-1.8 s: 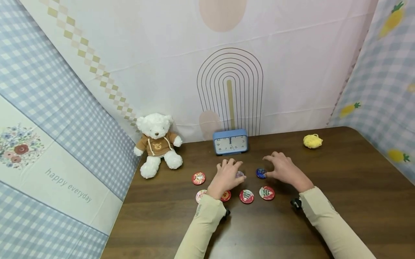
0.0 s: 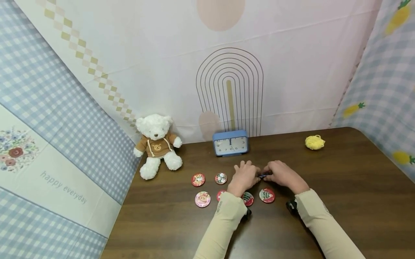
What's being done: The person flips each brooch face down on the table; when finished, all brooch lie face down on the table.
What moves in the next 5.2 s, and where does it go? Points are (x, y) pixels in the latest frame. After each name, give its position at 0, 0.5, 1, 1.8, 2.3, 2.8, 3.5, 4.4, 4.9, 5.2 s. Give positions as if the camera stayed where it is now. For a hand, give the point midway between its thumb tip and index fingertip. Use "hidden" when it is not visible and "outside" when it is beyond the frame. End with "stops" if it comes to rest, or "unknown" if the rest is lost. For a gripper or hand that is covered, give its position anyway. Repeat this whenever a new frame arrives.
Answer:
left hand: (262, 176) (261, 176) (259, 176) (260, 177) (257, 177) (248, 178) (238, 180) (235, 178) (237, 177) (240, 176)
right hand: (264, 176) (266, 176) (268, 176) (266, 176) (264, 175) (256, 173) (244, 177) (242, 179) (245, 177) (247, 177)

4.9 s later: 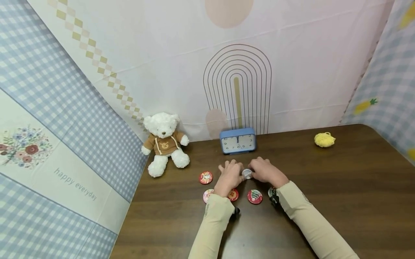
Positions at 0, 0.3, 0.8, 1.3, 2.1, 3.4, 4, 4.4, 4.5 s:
left hand: (245, 176) (248, 174) (249, 174) (250, 174) (246, 175) (229, 179) stops
right hand: (253, 175) (255, 175) (255, 174) (256, 173) (251, 170) (233, 175) stops

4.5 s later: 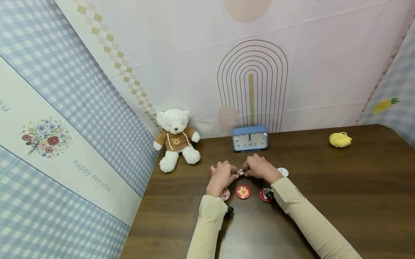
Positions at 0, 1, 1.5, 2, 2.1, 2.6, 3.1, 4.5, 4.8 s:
left hand: (240, 175) (239, 170) (239, 171) (239, 174) (239, 174) (238, 173) (239, 173) (226, 173) (222, 173)
right hand: (246, 173) (248, 170) (249, 170) (249, 171) (249, 170) (248, 169) (248, 168) (228, 170) (225, 172)

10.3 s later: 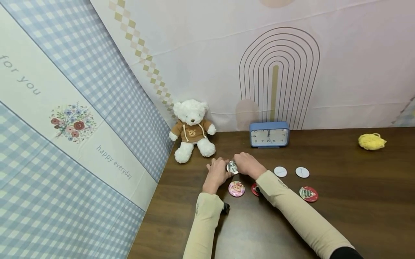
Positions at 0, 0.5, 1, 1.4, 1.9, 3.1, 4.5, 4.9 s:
left hand: (233, 168) (233, 169) (233, 170) (234, 171) (233, 171) (232, 179) (233, 191) (232, 189)
right hand: (239, 166) (240, 165) (240, 166) (241, 167) (243, 172) (243, 183) (244, 189) (244, 189)

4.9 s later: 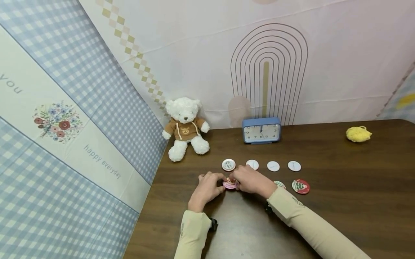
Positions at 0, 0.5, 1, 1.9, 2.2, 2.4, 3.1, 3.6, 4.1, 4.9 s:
left hand: (227, 185) (227, 184) (227, 181) (227, 180) (227, 178) (227, 179) (228, 183) (228, 184) (228, 183) (237, 179)
right hand: (239, 184) (238, 184) (238, 181) (237, 177) (237, 176) (237, 176) (234, 181) (233, 184) (233, 184) (244, 180)

